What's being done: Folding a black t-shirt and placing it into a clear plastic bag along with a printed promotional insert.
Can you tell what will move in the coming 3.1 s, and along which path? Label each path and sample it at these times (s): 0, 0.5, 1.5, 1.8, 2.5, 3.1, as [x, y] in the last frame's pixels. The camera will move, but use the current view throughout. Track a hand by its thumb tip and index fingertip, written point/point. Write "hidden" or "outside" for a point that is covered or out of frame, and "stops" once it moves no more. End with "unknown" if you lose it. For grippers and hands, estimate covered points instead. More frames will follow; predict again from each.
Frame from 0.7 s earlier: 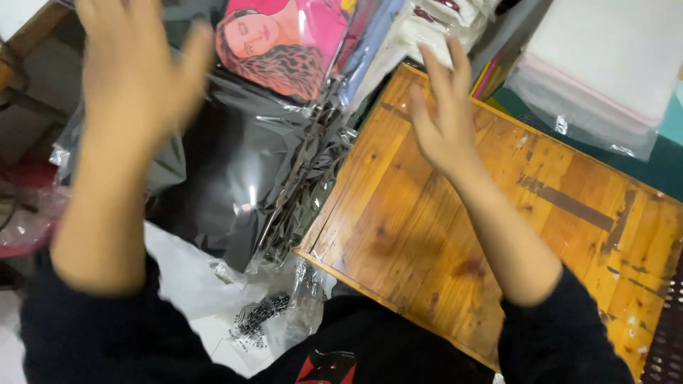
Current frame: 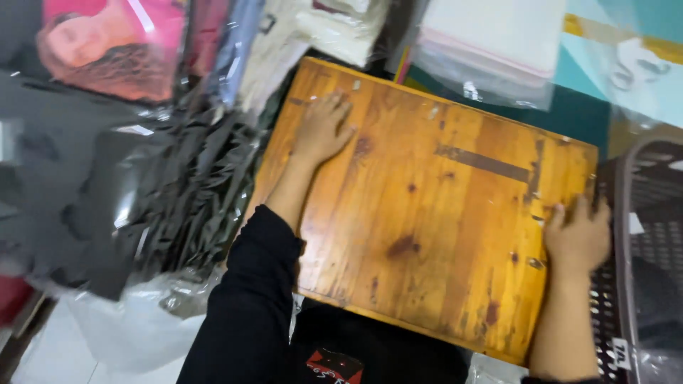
right hand: [560, 207]/[577, 198] [546, 205]/[572, 191] [548, 208]/[568, 188] stops

